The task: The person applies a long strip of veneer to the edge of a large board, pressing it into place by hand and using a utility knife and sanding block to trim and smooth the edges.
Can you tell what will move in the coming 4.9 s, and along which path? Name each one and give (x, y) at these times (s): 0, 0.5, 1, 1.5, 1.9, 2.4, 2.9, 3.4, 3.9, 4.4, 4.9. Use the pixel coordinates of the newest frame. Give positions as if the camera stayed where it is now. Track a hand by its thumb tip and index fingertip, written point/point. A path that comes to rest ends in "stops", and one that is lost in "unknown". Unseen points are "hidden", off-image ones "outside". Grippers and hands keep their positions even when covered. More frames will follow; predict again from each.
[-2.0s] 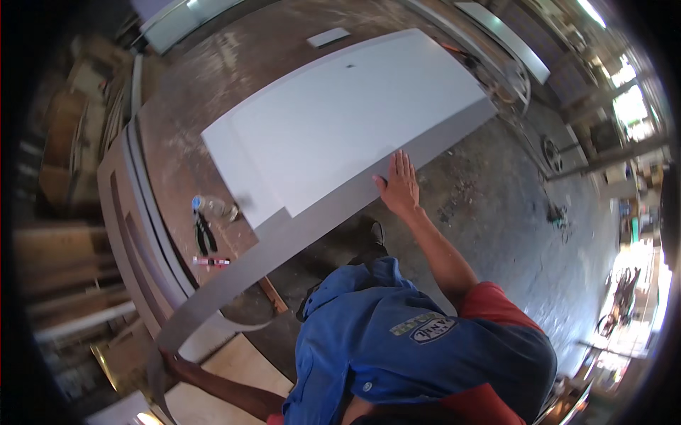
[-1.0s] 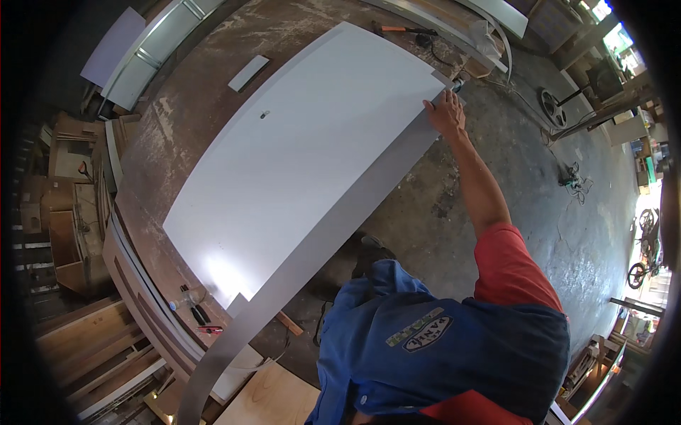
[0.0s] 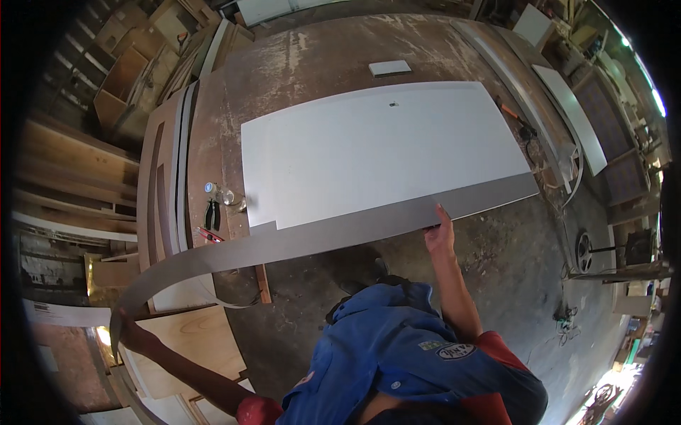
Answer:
large white board: (383, 157) (383, 153) (371, 149) (373, 152) (376, 161) stops
long gray veneer strip: (160, 276) (155, 306) (224, 360) (230, 389) (234, 405) (253, 388) (254, 403) (262, 421) (249, 414) (236, 412) (238, 408)
rectangular sanding block: (389, 68) (389, 68) (389, 68) (389, 68) (389, 68) (389, 68) (389, 68) (374, 76) (333, 70) (352, 146) (352, 146)
left hand: (119, 309)/(120, 310) (113, 335)/(110, 330) (167, 351)/(161, 347) (192, 421)/(183, 415) outside outside outside outside outside (234, 415)/(234, 422) (240, 423)/outside
right hand: (437, 205)/(436, 201) (445, 199)/(447, 190) (438, 176)/(433, 169) (440, 179)/(432, 187) (443, 190)/(453, 203) (386, 211)/(384, 203) (369, 82)/(368, 74) (379, 75)/(370, 69) (341, 67)/(335, 44) (367, 143)/(363, 107) outside

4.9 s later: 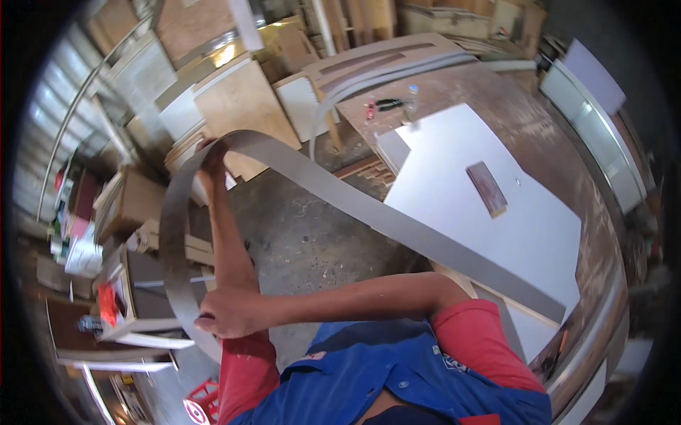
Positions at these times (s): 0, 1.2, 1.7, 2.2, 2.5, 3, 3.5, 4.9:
long gray veneer strip: (239, 140) (187, 75) (225, 1) (291, 98) (348, 122) (303, 142) (309, 139) (313, 130)
black tape measure: (549, 361) (549, 361) (549, 361) (549, 361) (535, 355) (537, 347) (567, 340) (566, 281)
left hand: (225, 141)/(216, 139) (195, 106)/(192, 98) outside (528, 184)/(533, 173) (503, 237)/(526, 230) (473, 257)/(498, 238) (469, 260)/(495, 240) outside
right hand: (196, 325)/(221, 325) (431, 276)/(415, 283) (542, 359)/(550, 356) (550, 360)/(550, 357) (541, 351)/(538, 354) (529, 348)/(540, 346) (567, 336)/(563, 331) (431, 266)/(431, 263)

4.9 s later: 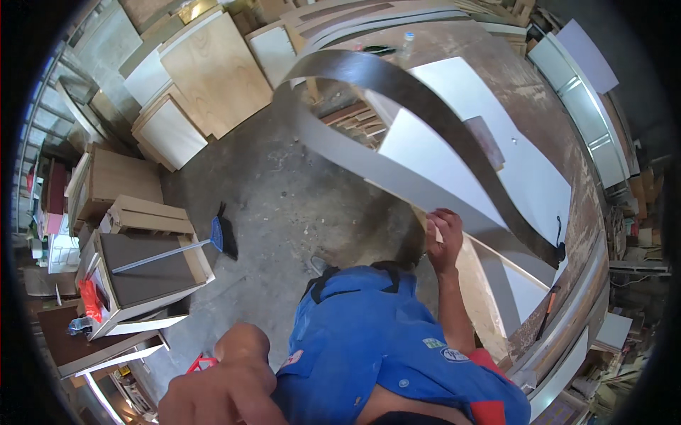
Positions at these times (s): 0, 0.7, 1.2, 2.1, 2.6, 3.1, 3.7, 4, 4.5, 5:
rectangular sanding block: (485, 141) (485, 141) (485, 141) (485, 141) (485, 141) (485, 141) (487, 147) (398, 141) (378, 162) (378, 174)
red utility knife: (359, 47) (359, 47) (359, 47) (331, 142) (308, 239) (331, 333) (385, 297) (365, 329) (348, 334) (348, 294)
left hand: outside (76, 99)/(71, 101) (347, 55)/(343, 51) (298, 97)/(303, 100) (293, 244)/(314, 234) (451, 179)/(463, 166) (466, 147)/(489, 134) (408, 155)/(406, 124) (381, 167)/(375, 138) (413, 174)/(421, 148)
right hand: (434, 221)/(435, 217) (351, 225)/(357, 224) (346, 262)/(352, 264) (273, 261)/(283, 266) (299, 258)/(304, 250) (335, 340)/(334, 326) (339, 330)/(335, 320) (357, 337)/(351, 328) (361, 334)/(356, 326) (353, 300)/(351, 296)

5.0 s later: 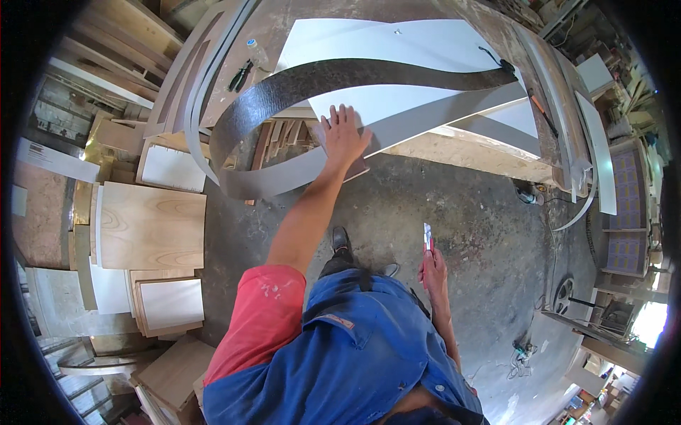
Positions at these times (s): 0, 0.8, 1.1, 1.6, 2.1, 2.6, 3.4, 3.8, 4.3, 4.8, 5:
rectangular sanding block: (346, 154) (346, 157) (344, 158) (306, 148) hidden hidden (244, 169) (221, 169) (220, 170) (250, 173) (254, 174)
red utility knife: (428, 250) (405, 232) (393, 230) (300, 210) (227, 199) (223, 174) (251, 217) (227, 181) (227, 183) (248, 216) (265, 237)
left hand: (367, 128)/(351, 105) (365, 132)/(357, 112) (355, 129)/(348, 108) (341, 112)/(330, 99) unknown
right hand: (428, 252)/(423, 252) (400, 245)/(390, 246) (392, 228)/(379, 230) (354, 196)/(342, 197) (333, 189)/(320, 189) (339, 178)/(330, 182) (346, 197)/(334, 196) (342, 179)/(331, 179) (340, 181)/(329, 180) (345, 197)/(335, 198) (350, 204)/(339, 204)

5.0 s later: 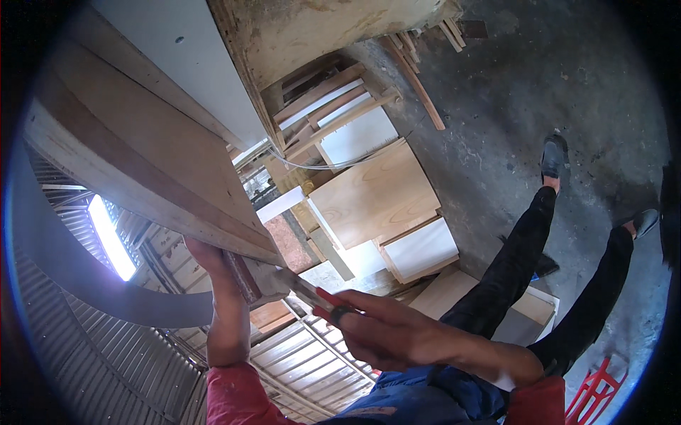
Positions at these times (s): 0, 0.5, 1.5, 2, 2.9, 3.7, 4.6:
long gray veneer strip: (53, 244) (53, 244) (53, 244) (53, 244) (53, 244) (53, 244) (255, 199)
rectangular sanding block: (255, 277) (251, 276) (248, 275) (251, 269) (249, 279) (251, 202) (205, 19)
red utility knife: (328, 306) (307, 271) (286, 249) (313, 287) (288, 251) (365, 281) hidden
left hand: (190, 218)/(202, 200) (182, 216)/(192, 200) (182, 214)/(193, 196) (180, 206)/(191, 187) (184, 217)/(192, 201) (191, 152)/(187, 114) (317, 177)/(335, 140)
right hand: (340, 309)/(321, 311) (315, 281)/(298, 285) (297, 255)/(284, 266) (324, 298)/(307, 301) (301, 263)/(288, 274) (333, 305)/(348, 271) unknown

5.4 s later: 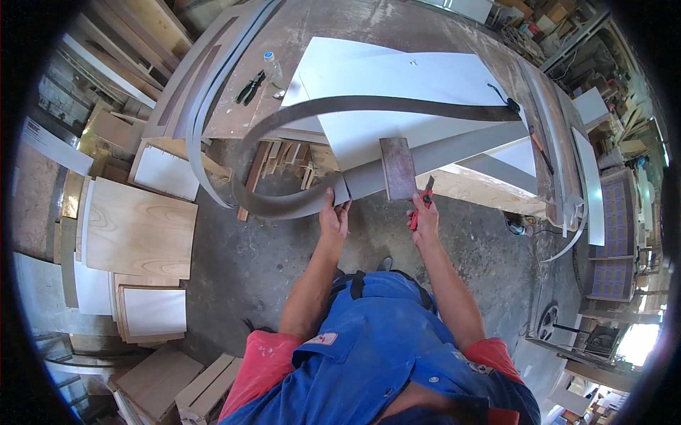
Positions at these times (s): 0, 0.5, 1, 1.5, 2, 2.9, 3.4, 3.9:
long gray veneer strip: (271, 122) (264, 47) (242, 60) (227, 57) (235, 89) (273, 94) (325, 106) (458, 413)
rectangular sanding block: (398, 168) (399, 169) (385, 171) (310, 158) hidden hidden (234, 110) (234, 110)
red utility knife: (422, 203) (421, 201) (413, 208) (360, 184) hidden hidden (265, 108) (265, 108)
left hand: (328, 190)/(331, 186) (288, 194)/(295, 193) (259, 196)/(270, 197) (222, 173)/(232, 175) (190, 160)/(197, 159) (192, 126)/(195, 120) (206, 137)/(207, 128) (314, 141)/(304, 106)
right hand: (416, 195)/(418, 198) (413, 195)/(417, 195) (407, 201)/(412, 202) (350, 186)/(358, 180) (260, 145)/(262, 142) (307, 126)/(304, 126) (421, 114)/(430, 92) outside

